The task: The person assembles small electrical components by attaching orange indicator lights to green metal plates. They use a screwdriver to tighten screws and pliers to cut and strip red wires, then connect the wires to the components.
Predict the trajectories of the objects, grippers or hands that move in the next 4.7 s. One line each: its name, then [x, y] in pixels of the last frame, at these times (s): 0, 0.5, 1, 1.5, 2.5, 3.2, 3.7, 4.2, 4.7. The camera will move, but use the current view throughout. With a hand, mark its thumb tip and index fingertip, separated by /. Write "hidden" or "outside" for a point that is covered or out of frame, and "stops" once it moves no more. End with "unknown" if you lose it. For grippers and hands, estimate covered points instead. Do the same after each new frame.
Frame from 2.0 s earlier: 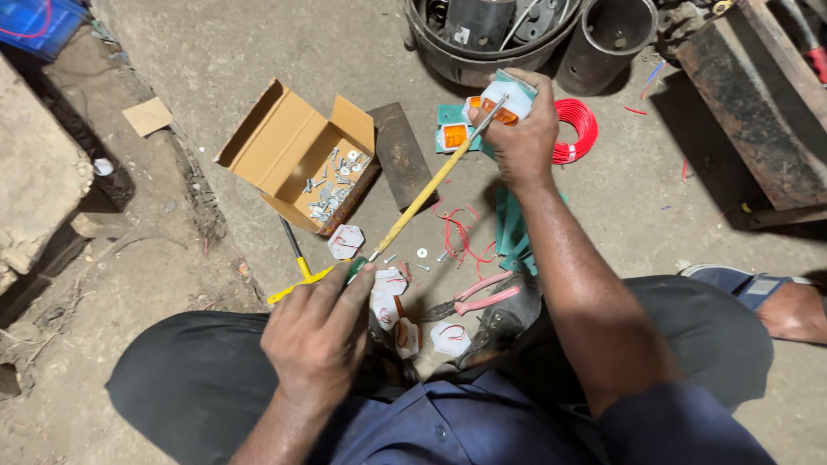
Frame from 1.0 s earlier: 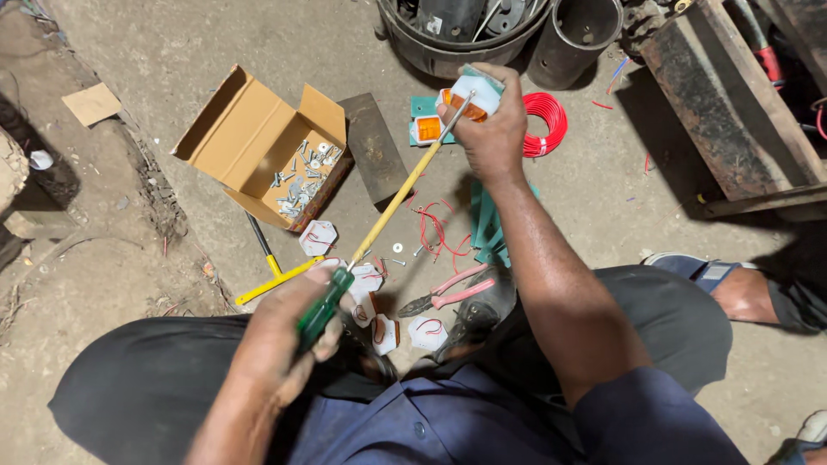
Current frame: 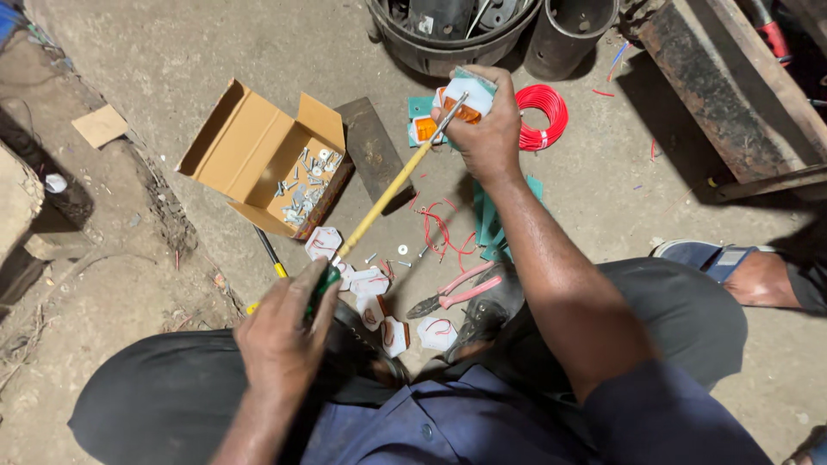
long screwdriver with green handle and yellow shaft: [377, 211] [393, 228] [376, 205] [368, 205] [374, 211] [384, 207] [373, 199] [367, 200] [366, 208]
orange indicator light on green plate: [468, 98] [465, 101] [474, 94] [468, 96] [462, 108] [467, 101] [469, 99] [470, 103] [464, 115]
left hand: [335, 291]/[319, 268] [338, 285]/[360, 284] [336, 276]/[323, 252] [318, 288]/[312, 254] [330, 292]/[316, 265] [343, 294]/[334, 258] [320, 281]/[329, 249] [315, 270]/[325, 239] [313, 275]/[327, 238]
right hand: [436, 112]/[468, 74] [433, 117]/[465, 77] [440, 111]/[475, 72] [435, 113]/[468, 73] [433, 127]/[463, 85] [434, 119]/[466, 77] [439, 112]/[473, 73] [437, 119]/[471, 80] [435, 135]/[465, 94]

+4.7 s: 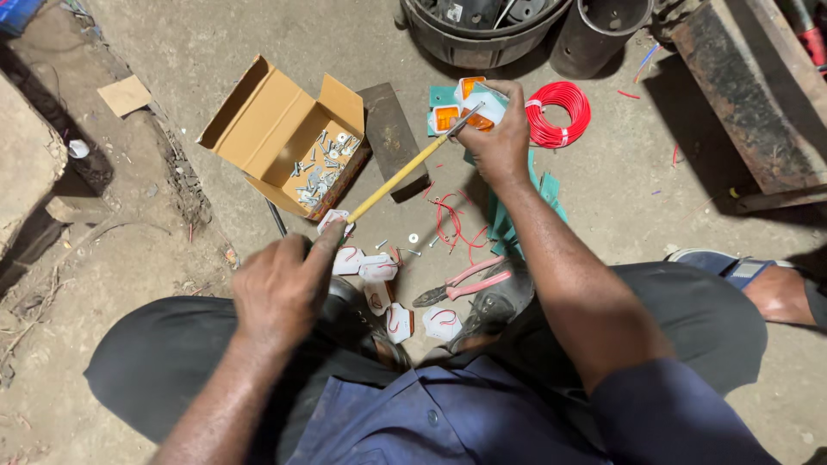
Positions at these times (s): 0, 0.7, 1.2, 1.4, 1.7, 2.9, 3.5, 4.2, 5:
long screwdriver with green handle and yellow shaft: [381, 192] [389, 218] [402, 218] [389, 189] [418, 212] [332, 255] [322, 247] [327, 258] [340, 259]
orange indicator light on green plate: [485, 107] [471, 118] [486, 106] [492, 95] [498, 96] [397, 220] [397, 226] [399, 223] [404, 218]
left hand: [323, 255]/[340, 220] [348, 267]/[358, 288] [364, 263]/[353, 244] [347, 257]/[351, 217] [381, 258]/[369, 225] [292, 278]/[307, 281] [287, 300]/[294, 278] [295, 275]/[289, 264] [312, 276]/[311, 274]
right hand: [454, 125]/[487, 86] [443, 133]/[471, 94] [458, 121]/[487, 83] [464, 113]/[493, 77] [468, 113]/[500, 73] [380, 226]/[397, 195] [381, 232]/[399, 205] [383, 231]/[400, 201] [390, 232]/[401, 199]

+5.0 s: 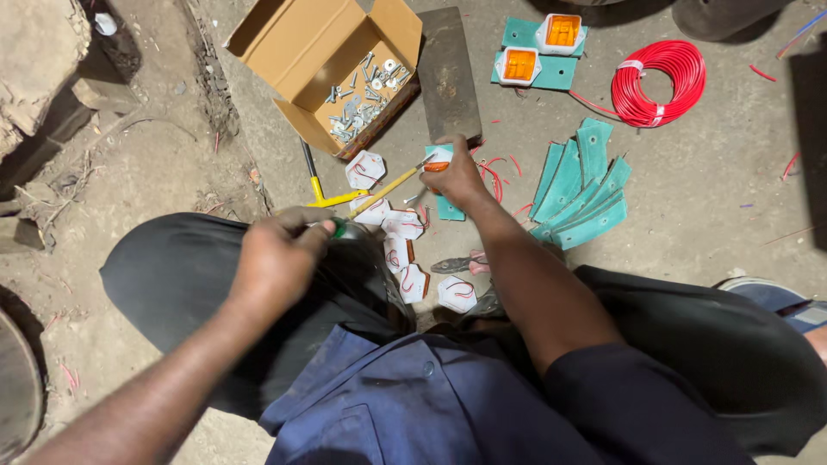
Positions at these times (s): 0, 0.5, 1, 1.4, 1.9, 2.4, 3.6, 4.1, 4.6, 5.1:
long screwdriver with green handle and yellow shaft: [364, 207] [363, 207] [369, 209] [365, 204] [365, 195] [362, 199] [380, 192] [386, 183] [380, 92] outside
orange indicator light on green plate: [441, 165] [439, 164] [435, 168] [439, 161] [443, 162] [442, 166] [453, 161] [460, 151] [471, 117] [480, 55]
left hand: [333, 221]/[332, 216] [337, 233]/[327, 229] [342, 245]/[345, 240] [331, 224]/[329, 199] [331, 242]/[345, 214] [315, 245]/[341, 212] [342, 246]/[356, 225] [357, 232]/[361, 217] [375, 173]/[352, 168] [436, 60]/[410, 43]
right hand: [423, 177]/[442, 142] [422, 173]/[444, 139] [421, 175]/[444, 144] [422, 168]/[448, 137] [425, 169]/[451, 138] [427, 174]/[453, 143] [437, 164]/[464, 135] [441, 156]/[468, 123] [498, 70]/[488, 70] [519, 65]/[491, 52]

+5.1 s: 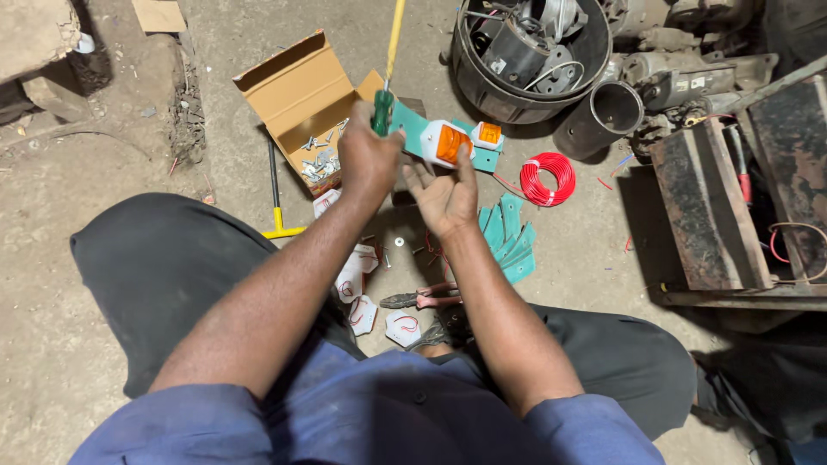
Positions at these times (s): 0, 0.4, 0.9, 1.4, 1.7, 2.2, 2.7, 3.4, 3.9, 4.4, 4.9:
long screwdriver with green handle and yellow shaft: [393, 46] [441, 62] [532, 162] [442, 169] [469, 174] [506, 239] [469, 272] [453, 276] stops
orange indicator light on green plate: [433, 138] [405, 164] [427, 196] [423, 210] [436, 192] [421, 190] [426, 202] stops
left hand: [401, 134]/[383, 118] [398, 132]/[395, 108] [425, 170]/[416, 144] [434, 172]/[422, 160] [456, 218]/[457, 182] [423, 221]/[413, 180] [419, 234]/[414, 185] [415, 235]/[410, 187] [415, 235]/[407, 189] stops
right hand: [459, 151]/[438, 141] [460, 138]/[452, 133] [511, 159]/[499, 156] [431, 205]/[432, 197] [444, 188]/[444, 174] [496, 254]/[492, 246] [493, 323]/[501, 303] [476, 324]/[484, 300] stops

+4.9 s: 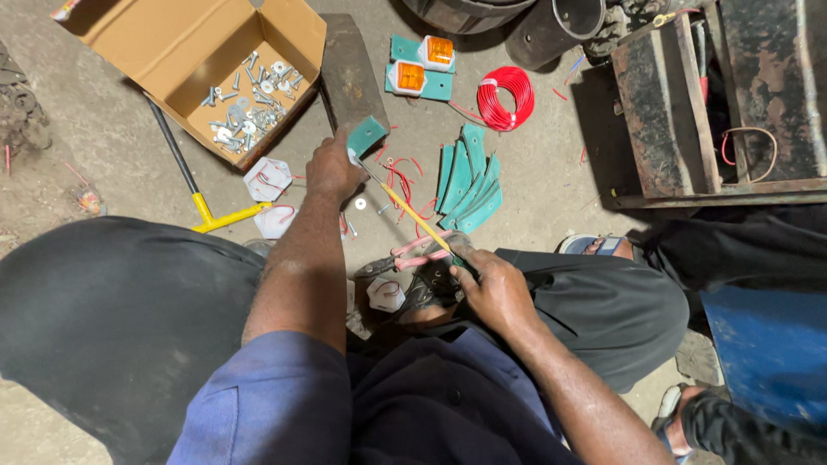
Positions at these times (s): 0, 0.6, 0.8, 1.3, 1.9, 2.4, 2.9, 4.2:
right hand: [453, 270]/[455, 246] [455, 271]/[456, 247] [458, 274]/[455, 246] [466, 264]/[478, 249] [459, 267]/[476, 264] [459, 272]/[471, 262] [459, 264]/[471, 250] [451, 256]/[444, 248]

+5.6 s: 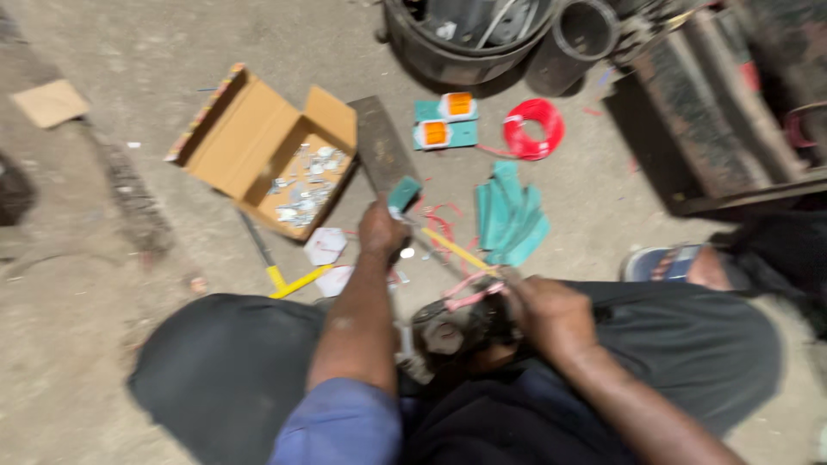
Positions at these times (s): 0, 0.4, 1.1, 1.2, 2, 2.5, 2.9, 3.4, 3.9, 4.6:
orange indicator light on green plate: [402, 199] [398, 181] [398, 185] [395, 187] [395, 184] [398, 185] [395, 183] stops
left hand: [405, 223]/[389, 200] [408, 208]/[389, 185] [396, 214]/[382, 187] [393, 212]/[380, 186] [393, 218]/[380, 188] [392, 220]/[382, 187] [390, 217]/[380, 188] stops
right hand: [508, 300]/[509, 281] [513, 294]/[508, 262] [501, 295]/[494, 265] [493, 293]/[489, 271] [482, 294]/[467, 290] [495, 291]/[478, 287] [499, 290]/[494, 269] [501, 285]/[495, 253] [502, 287]/[483, 278] [506, 270]/[501, 258]

